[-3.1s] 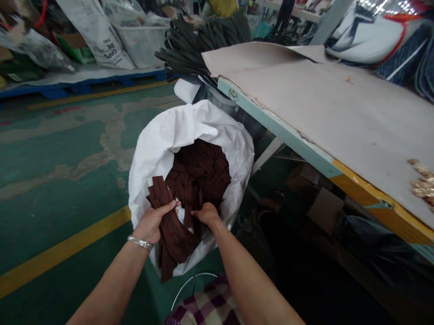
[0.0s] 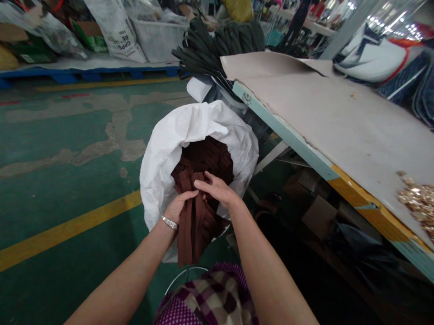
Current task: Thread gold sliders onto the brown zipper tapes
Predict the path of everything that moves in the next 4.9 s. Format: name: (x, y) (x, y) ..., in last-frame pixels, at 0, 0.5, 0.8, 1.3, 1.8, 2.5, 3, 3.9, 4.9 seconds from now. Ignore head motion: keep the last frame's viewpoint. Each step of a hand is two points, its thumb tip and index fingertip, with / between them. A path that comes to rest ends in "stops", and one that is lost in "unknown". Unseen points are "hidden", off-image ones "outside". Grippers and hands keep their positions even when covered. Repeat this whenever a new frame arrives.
bundle of brown zipper tapes: (196, 217) (194, 209) (194, 211) (209, 225) (241, 268) (274, 287) (281, 296) (280, 296) (273, 247)
left hand: (197, 189)/(203, 192) (195, 179)/(199, 178) (188, 185)/(200, 185) (215, 195)/(226, 194) (244, 211)/(249, 205) (284, 244)/(281, 228) unknown
right hand: (194, 183)/(201, 173) (184, 209)/(185, 203) (183, 216)/(179, 197) (213, 212)/(208, 203) (348, 262)/(309, 252) (301, 265)/(288, 268) (295, 268)/(279, 267) (323, 273)/(298, 269) (260, 282)/(292, 242)

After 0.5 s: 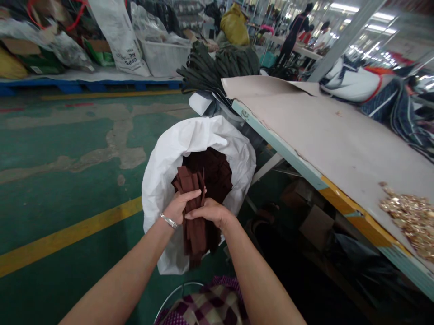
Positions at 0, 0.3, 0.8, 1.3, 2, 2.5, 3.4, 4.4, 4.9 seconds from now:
bundle of brown zipper tapes: (195, 217) (196, 219) (210, 232) (243, 273) (275, 294) (281, 303) (280, 303) (273, 254) outside
left hand: (196, 188)/(200, 187) (190, 193)/(201, 193) (217, 203)/(227, 202) (245, 218)/(249, 212) (283, 250)/(279, 235) unknown
right hand: (186, 217)/(186, 211) (186, 224)/(181, 204) (216, 219)/(210, 211) (338, 263)/(305, 257) (299, 270)/(287, 274) (293, 273)/(278, 273) (319, 278)/(296, 275) (261, 289)/(290, 248) outside/(312, 316)

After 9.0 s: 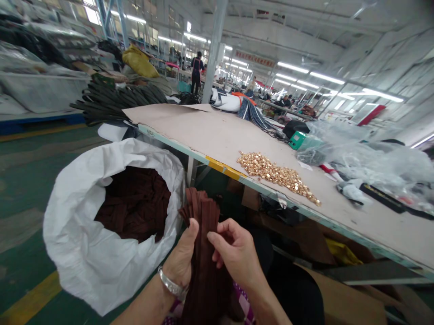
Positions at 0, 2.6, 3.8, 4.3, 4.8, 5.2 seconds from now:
bundle of brown zipper tapes: (205, 255) (226, 261) hidden (247, 211) (240, 222) (236, 223)
left hand: (202, 219)/(218, 233) (239, 234)/(236, 224) unknown
right hand: (211, 233)/(216, 239) (229, 298)/(219, 249) unknown

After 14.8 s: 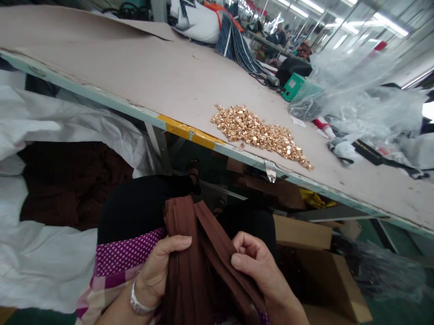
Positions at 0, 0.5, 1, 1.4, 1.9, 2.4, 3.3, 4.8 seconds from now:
bundle of brown zipper tapes: (193, 266) (200, 275) (192, 267) (186, 265) (195, 268) (186, 267) outside (164, 152)
left hand: (190, 244)/(204, 247) (203, 250)/(215, 239) (197, 233)/(204, 218) (193, 227)/(200, 218) (197, 235)/(201, 226) (199, 247)/(198, 223) unknown
right hand: (233, 259)/(235, 257) (233, 263)/(230, 272) (235, 268)/(223, 253) (207, 278)/(195, 277) (213, 257)/(208, 271) (202, 255)/(210, 257) (158, 25)/(162, 31) (150, 197)/(146, 159)

